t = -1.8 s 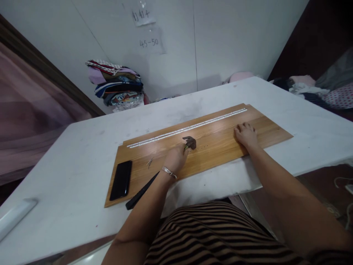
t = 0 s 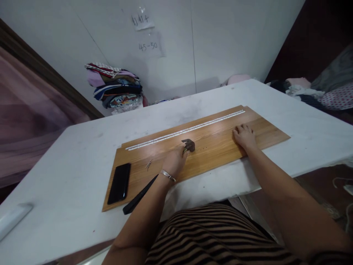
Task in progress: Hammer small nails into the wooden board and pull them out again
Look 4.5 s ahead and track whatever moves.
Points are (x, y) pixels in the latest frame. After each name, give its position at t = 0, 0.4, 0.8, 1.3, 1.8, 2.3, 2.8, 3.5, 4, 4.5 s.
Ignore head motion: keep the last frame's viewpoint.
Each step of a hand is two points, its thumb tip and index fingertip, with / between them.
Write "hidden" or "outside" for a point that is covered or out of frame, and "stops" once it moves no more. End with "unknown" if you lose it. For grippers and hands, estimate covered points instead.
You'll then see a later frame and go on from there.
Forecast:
claw hammer with black grip: (185, 149) (185, 148) (185, 149) (185, 149) (185, 149) (185, 149) (185, 149) (185, 148) (186, 147) (181, 138)
left hand: (186, 152)/(187, 151) (186, 152)/(187, 151) (186, 152)/(187, 151) (186, 152)/(187, 150) (187, 152)/(187, 151) (187, 152)/(188, 150) (187, 152)/(187, 151) (187, 151)/(186, 152) (187, 151)/(187, 152) (183, 138)/(185, 144)

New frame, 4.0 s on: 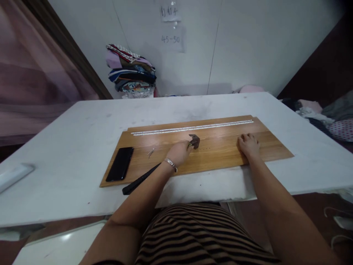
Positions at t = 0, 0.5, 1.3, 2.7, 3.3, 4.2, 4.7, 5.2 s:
claw hammer with black grip: (190, 144) (188, 133) (209, 140) (211, 153) (211, 154) (210, 157) (209, 159) (205, 151)
left hand: (191, 147)/(191, 149) (191, 133)/(191, 140) (201, 135)/(200, 135) (184, 159)/(184, 161) (185, 159)/(185, 162) (185, 161)/(185, 164) (185, 161)/(187, 164) (206, 145)/(204, 143)
right hand: (240, 138)/(240, 138) (240, 136)/(238, 135) (204, 145)/(204, 139) (213, 161)/(209, 151) (213, 162)/(209, 155) (208, 166)/(206, 160) (207, 168)/(207, 164) (200, 160)/(197, 149)

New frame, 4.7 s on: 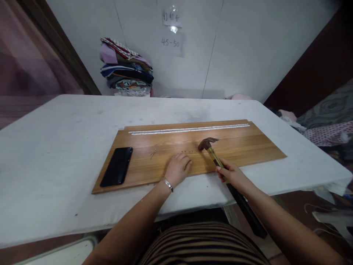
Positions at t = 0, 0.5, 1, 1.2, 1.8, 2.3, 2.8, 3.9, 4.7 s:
claw hammer with black grip: (216, 159) (213, 151) (186, 132) (190, 137) (196, 145) stops
left hand: (190, 161)/(191, 165) (213, 144)/(211, 143) (190, 135)/(188, 139) (191, 140)/(189, 144) (197, 149)/(194, 151) stops
right hand: (215, 168)/(213, 165) (209, 160)/(203, 148) (228, 136)/(227, 134) (233, 139)/(233, 139) stops

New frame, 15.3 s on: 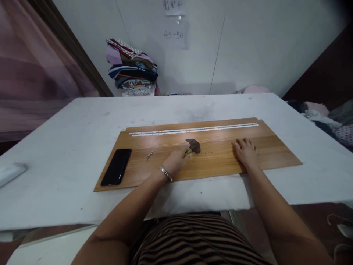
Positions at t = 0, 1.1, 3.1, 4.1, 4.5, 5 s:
claw hammer with black grip: (190, 150) hidden (187, 144) (187, 160) (208, 166) (217, 168)
right hand: (236, 143)/(235, 142) (235, 144)/(232, 143) (229, 148)/(231, 144) (230, 147)/(233, 142) (200, 174)/(202, 158) (211, 178)/(216, 172)

